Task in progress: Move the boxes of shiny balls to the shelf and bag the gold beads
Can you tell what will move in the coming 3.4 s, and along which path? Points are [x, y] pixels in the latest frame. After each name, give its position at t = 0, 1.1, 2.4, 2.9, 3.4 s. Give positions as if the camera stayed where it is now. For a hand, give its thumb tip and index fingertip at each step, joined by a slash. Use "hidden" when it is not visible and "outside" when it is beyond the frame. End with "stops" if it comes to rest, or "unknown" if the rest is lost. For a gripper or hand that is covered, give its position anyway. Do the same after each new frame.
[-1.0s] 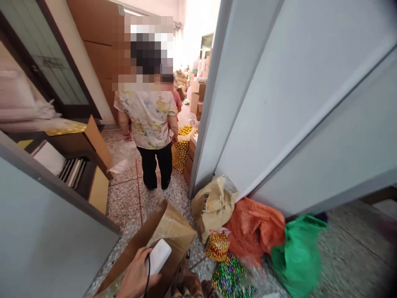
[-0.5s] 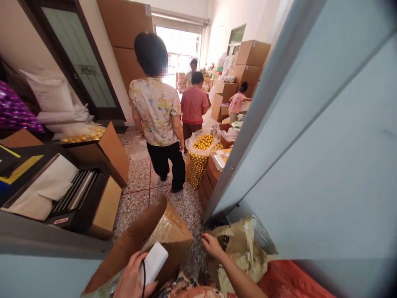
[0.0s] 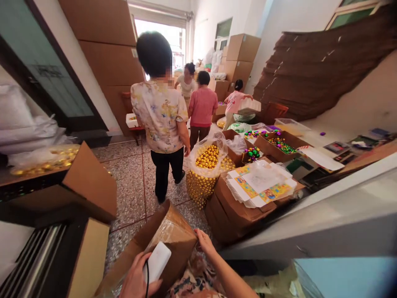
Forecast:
open brown cardboard box: [160, 244] [161, 152] [160, 130] [155, 128] [160, 123]
white power bank with black cable: [157, 262] [158, 153] [167, 132] [161, 129] [156, 127]
left hand: [154, 279]/[151, 256] [157, 154]/[157, 151] [165, 133]/[166, 132] [157, 129]/[160, 129] [154, 128]/[155, 126]

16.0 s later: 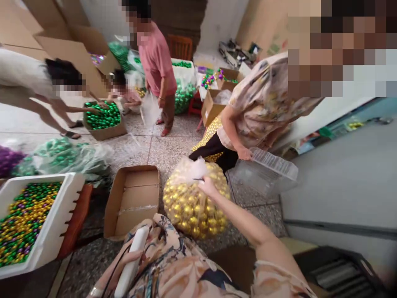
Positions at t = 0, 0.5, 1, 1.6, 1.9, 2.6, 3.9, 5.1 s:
white power bank with black cable: [152, 230] [175, 203] [181, 180] [171, 148] [170, 121] [142, 98] [165, 67] [145, 68]
clear plastic bag of large gold balls: [196, 199] [202, 199] [199, 197] [189, 166] [185, 137] [160, 106] [168, 79] [158, 83]
right hand: [199, 187]/[199, 185] [199, 189]/[199, 187] [194, 185]/[196, 185] [187, 154]/[188, 151] [183, 127]/[183, 126] [155, 102]/[153, 102] [171, 75]/[170, 78] [154, 74]/[153, 75]

